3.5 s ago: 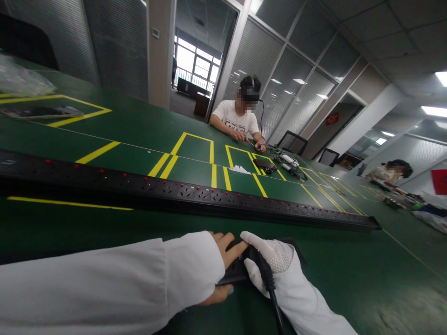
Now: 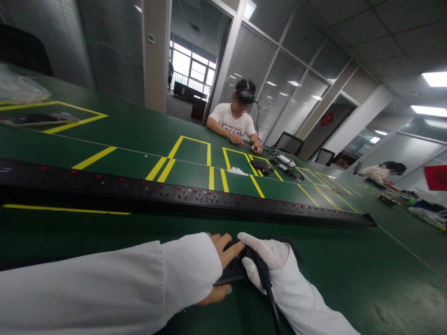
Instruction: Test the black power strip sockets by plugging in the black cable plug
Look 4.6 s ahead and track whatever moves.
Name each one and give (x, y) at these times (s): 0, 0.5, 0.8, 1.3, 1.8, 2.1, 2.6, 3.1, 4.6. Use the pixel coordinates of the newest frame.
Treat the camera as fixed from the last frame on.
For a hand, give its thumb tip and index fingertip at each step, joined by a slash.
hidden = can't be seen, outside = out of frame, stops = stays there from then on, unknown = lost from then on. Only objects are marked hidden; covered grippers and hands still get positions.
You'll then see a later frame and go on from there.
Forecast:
black cable plug: (255, 259) (258, 261) (259, 258) (262, 253) (263, 255) (266, 253) stops
left hand: (231, 284)/(245, 242) (228, 285)/(245, 241) (228, 285)/(245, 241) (220, 285)/(245, 240) (221, 286)/(246, 240) (228, 285)/(245, 240) stops
right hand: (244, 256)/(244, 236) (247, 253)/(243, 231) (248, 251)/(245, 234) (247, 252)/(246, 240) (250, 251)/(247, 242) (250, 247)/(248, 238) (253, 244)/(245, 236) (249, 249)/(247, 239) (250, 248)/(248, 240)

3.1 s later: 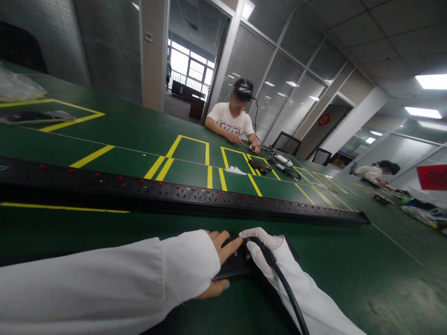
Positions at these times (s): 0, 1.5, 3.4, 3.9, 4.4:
black cable plug: (263, 249) (264, 250) outside outside hidden
long black power strip: (231, 266) (232, 267) (3, 316) (130, 260) (271, 235)
right hand: (247, 246)/(245, 236) (247, 245)/(246, 237) (192, 318)/(190, 251) (261, 251)/(257, 227) (341, 221)/(339, 220)

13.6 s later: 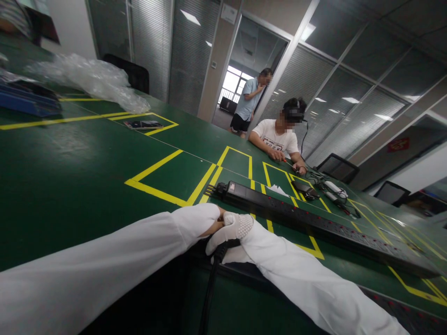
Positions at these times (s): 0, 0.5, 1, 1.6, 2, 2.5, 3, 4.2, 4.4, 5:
black cable plug: (222, 249) (233, 241) (230, 254) (230, 256) (232, 251) (229, 255) (232, 250) stops
long black power strip: hidden hidden (368, 291) (371, 293) (260, 273) (260, 275) (364, 293) stops
right hand: (204, 234)/(212, 242) (223, 249)/(220, 236) (219, 262)/(219, 239) (223, 242)/(227, 239) (243, 257)/(224, 236) (233, 249)/(222, 243) (231, 244)/(222, 229) (231, 235)/(233, 236) (232, 240)/(233, 237) (228, 247)/(236, 238)

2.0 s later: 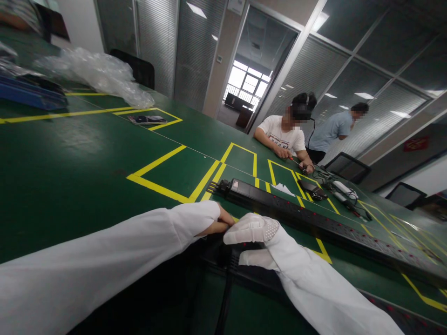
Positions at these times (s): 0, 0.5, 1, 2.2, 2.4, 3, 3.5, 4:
long black power strip: (264, 278) (264, 280) (387, 312) (386, 310) (388, 309) (388, 309) (389, 312) (392, 315)
left hand: (230, 229)/(238, 233) (225, 228)/(238, 233) (236, 237)/(233, 239) (224, 232)/(235, 234) (225, 233)/(236, 236) (231, 234)/(240, 234) (230, 236)/(240, 237) (227, 234)/(240, 234)
right hand: (246, 260)/(226, 236) (235, 251)/(224, 243) (233, 245)/(224, 228) (233, 235)/(236, 237) (234, 241)/(235, 237) (230, 248)/(239, 238) (226, 252)/(241, 242) (235, 241)/(239, 237)

